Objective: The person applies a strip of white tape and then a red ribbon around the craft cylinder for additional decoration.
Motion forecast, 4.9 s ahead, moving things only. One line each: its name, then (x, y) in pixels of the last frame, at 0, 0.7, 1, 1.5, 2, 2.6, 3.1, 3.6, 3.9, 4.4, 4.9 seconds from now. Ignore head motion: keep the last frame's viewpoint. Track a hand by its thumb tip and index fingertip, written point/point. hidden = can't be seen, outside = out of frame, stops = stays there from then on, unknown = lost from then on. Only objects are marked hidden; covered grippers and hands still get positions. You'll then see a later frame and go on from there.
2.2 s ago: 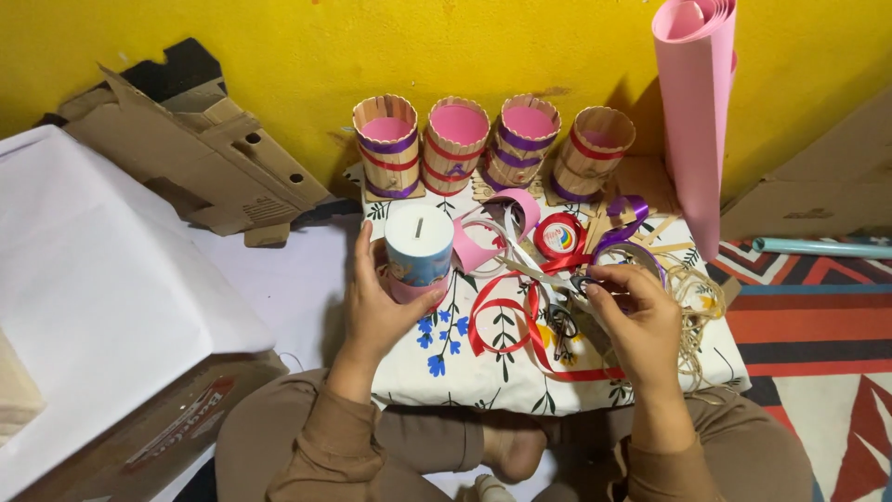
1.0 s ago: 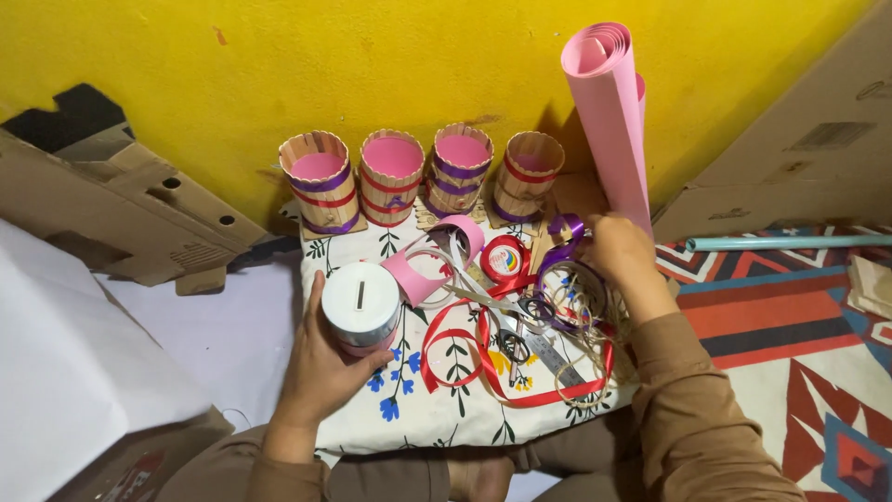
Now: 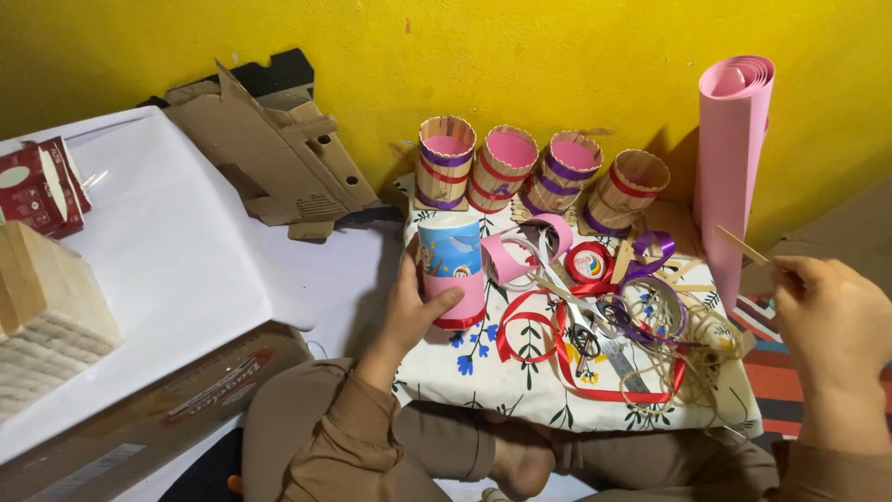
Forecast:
wooden craft stick: (746, 248) (475, 267) (465, 266) (465, 261) (456, 264) (451, 257) (452, 260) (456, 264) (458, 262) (460, 265) (469, 268)
left hand: (460, 289)/(423, 233) (462, 266)/(423, 227) (463, 268)/(418, 227) (460, 267)/(415, 228) (471, 272)/(425, 230) (469, 272)/(443, 247) (469, 279)/(438, 246) (470, 280)/(433, 242) (478, 280)/(434, 238) (478, 276)/(418, 233) (482, 276)/(411, 231)
right hand: (787, 275)/(776, 267) (469, 313)/(475, 308) (465, 309)/(472, 302) (466, 304)/(475, 300) (471, 298)/(475, 299) (451, 317)/(466, 300) (452, 319)/(470, 306) (448, 318)/(469, 307) (453, 321)/(472, 309) (458, 320)/(469, 307) (463, 319)/(470, 313)

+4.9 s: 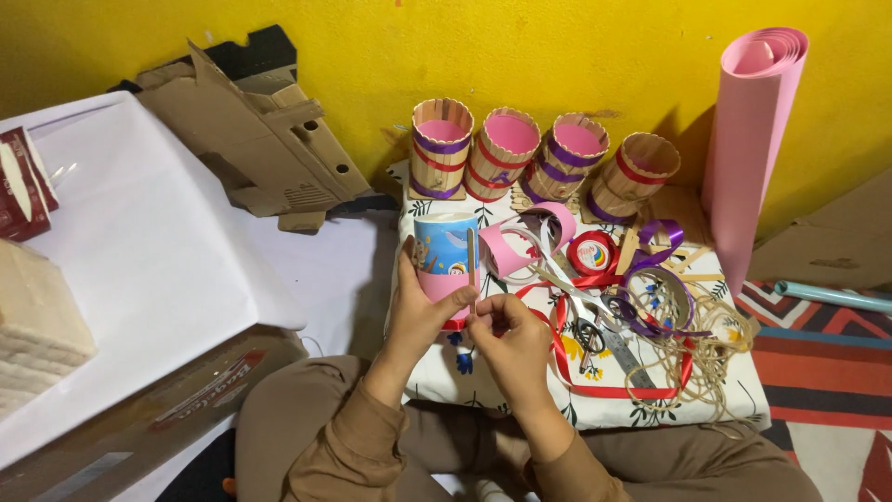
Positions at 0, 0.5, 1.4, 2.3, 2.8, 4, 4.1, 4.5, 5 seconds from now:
blue and pink cylindrical coin bank: (447, 269) (453, 276) (483, 277) stops
wooden craft stick: (471, 273) (539, 279) (507, 278) stops
white tape roll: (517, 252) (517, 252) (517, 252) (517, 252) (517, 252) (547, 213) (555, 210) (595, 220) (623, 274)
pink paper scrap with cutout: (527, 237) (527, 237) (527, 237) (527, 237) (527, 237) (527, 237) (517, 231) (552, 261) (550, 248)
tangled jute twine: (704, 346) (704, 346) (671, 332) (707, 342) (709, 330) (724, 344) stops
left hand: (485, 281)/(408, 230) (482, 277)/(421, 250) (488, 270)/(434, 253) (448, 277)/(392, 241) (394, 284)/(391, 289) (399, 289)/(401, 299) (402, 290)/(402, 297) (510, 286)/(506, 274) (624, 276)/(617, 273)
right hand: (465, 322)/(472, 316) (528, 305)/(533, 298) (656, 294)/(660, 287) (723, 360)/(730, 359) (706, 352)/(717, 368) (557, 215)/(570, 209) (570, 207)/(581, 203) (636, 221)/(635, 216) (653, 292)/(644, 279)

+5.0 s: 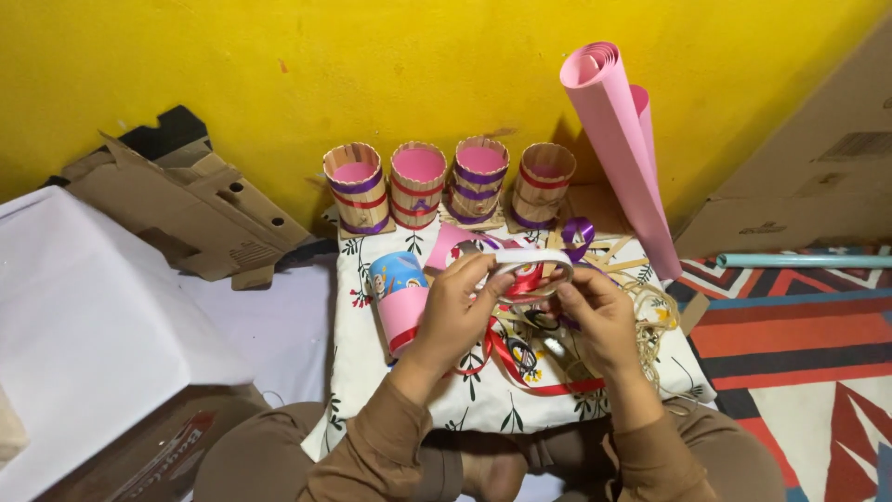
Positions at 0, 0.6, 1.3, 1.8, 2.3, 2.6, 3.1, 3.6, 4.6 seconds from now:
white tape roll: (528, 273) (482, 379) (481, 293) stops
left hand: (513, 274)/(511, 273) (442, 374)/(453, 367) (406, 329)/(396, 312) (387, 332)/(390, 325) (387, 332)/(389, 326) (387, 333)/(390, 327) (387, 334)/(390, 328) (388, 334)/(390, 329) (397, 332)/(397, 328)
right hand: (561, 284)/(554, 275) (510, 385)/(504, 377) (473, 296)/(481, 293) (475, 300)/(487, 301) stops

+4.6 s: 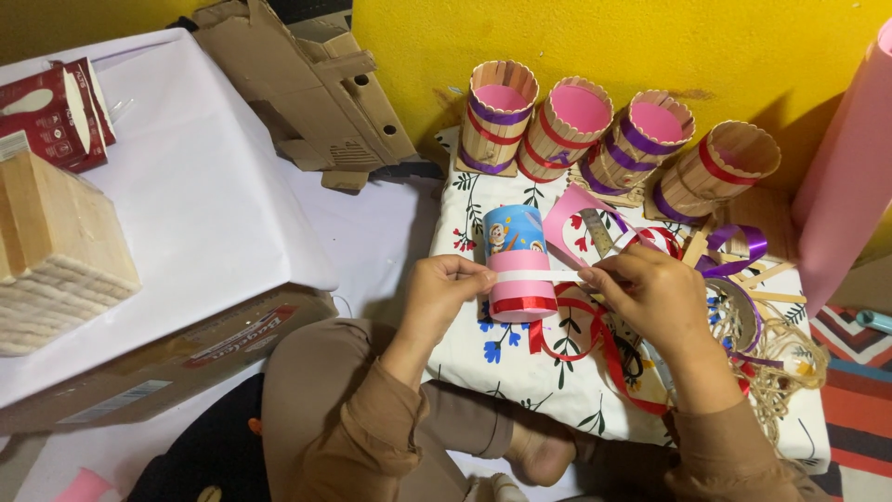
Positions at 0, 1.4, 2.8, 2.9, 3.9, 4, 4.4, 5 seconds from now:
blue and pink cylindrical coin bank: (520, 262) (562, 273) (542, 264) (544, 264) (565, 323) (565, 324) (527, 316) (498, 310)
white tape roll: (623, 268) (645, 284) (669, 280) (668, 282) (705, 338) (705, 341) (711, 376) (737, 369)
left hand: (492, 276)/(491, 271) (595, 297)/(494, 237) (542, 307)/(500, 242) (539, 308)/(502, 242) (566, 398)/(564, 302) (586, 394)/(576, 296) (531, 370)/(516, 278) (496, 366)/(486, 265)
right hand: (587, 271)/(599, 274) (613, 276)/(622, 282) (626, 273)/(623, 268) (624, 275)/(621, 270) (644, 352)/(651, 343) (651, 353)/(648, 349) (668, 370)/(672, 353) (675, 408)/(682, 393)

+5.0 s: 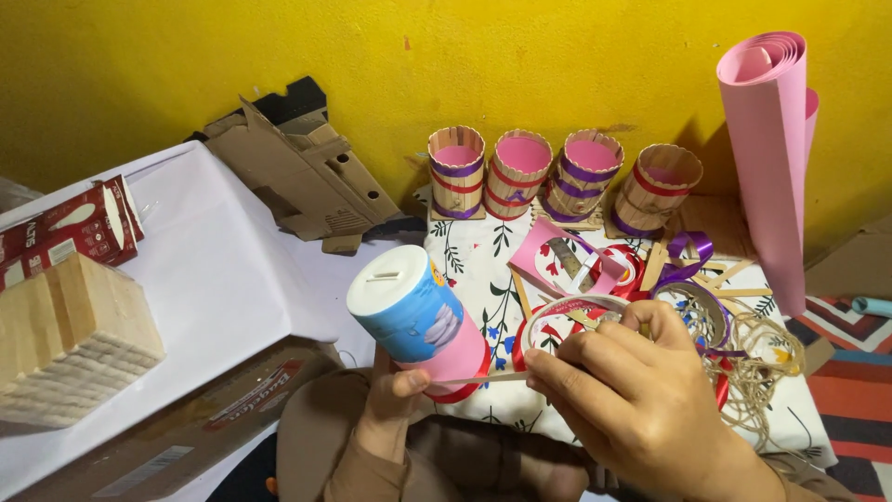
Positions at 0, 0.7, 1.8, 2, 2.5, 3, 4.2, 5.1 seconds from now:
blue and pink cylindrical coin bank: (421, 323) (439, 355) (491, 366) (468, 343) (444, 352) (426, 366) (446, 296) (457, 308)
white tape roll: (574, 332) (564, 345) (587, 389) (587, 394) (598, 373) (576, 376) (564, 299) hidden
left hand: (426, 372)/(418, 290) (416, 390)/(481, 319) (473, 368)/(507, 326) (465, 352)/(473, 298) (433, 375)/(449, 314) (395, 446)/(447, 387) (424, 319)/(465, 261) (423, 296)/(452, 248)
right hand: (535, 372)/(535, 358) (530, 373)/(526, 361) (556, 396)/(553, 378) (557, 405)/(554, 386) (576, 414)/(555, 390) (559, 413)/(536, 388) (525, 305)/(523, 308) (509, 307)/(503, 305)

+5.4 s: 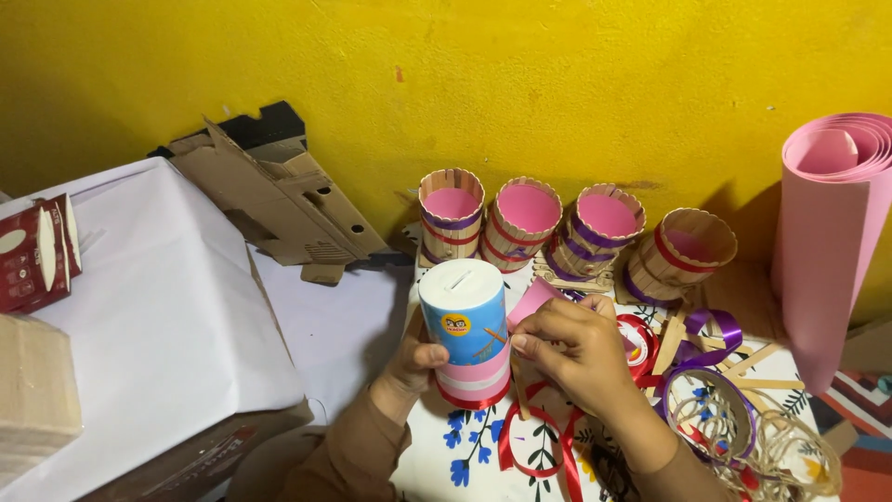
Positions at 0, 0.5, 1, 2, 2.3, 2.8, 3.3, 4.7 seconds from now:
blue and pink cylindrical coin bank: (467, 333) (461, 330) (482, 317) (465, 322) (467, 324) (462, 321) (459, 321) (476, 306)
white tape roll: hidden hidden hidden (548, 389) (544, 387) (531, 365) (529, 370) (523, 380)
black-handled scissors: (631, 385) (631, 385) (631, 385) (631, 385) (631, 385) (603, 430) (629, 434) (496, 460)
left hand: (427, 311)/(458, 265) (430, 318)/(467, 272) (485, 340)/(480, 282) (495, 343)/(410, 244) (493, 344)/(409, 239) (488, 343)/(412, 245) (484, 340)/(407, 245) (501, 323)/(463, 239)
right hand: (515, 340)/(513, 340) (522, 343)/(521, 342) (532, 341)/(535, 335) (531, 376)/(517, 331) (534, 383)/(541, 315) (617, 433)/(620, 403) (659, 432)/(645, 416) (526, 465)/(462, 445)

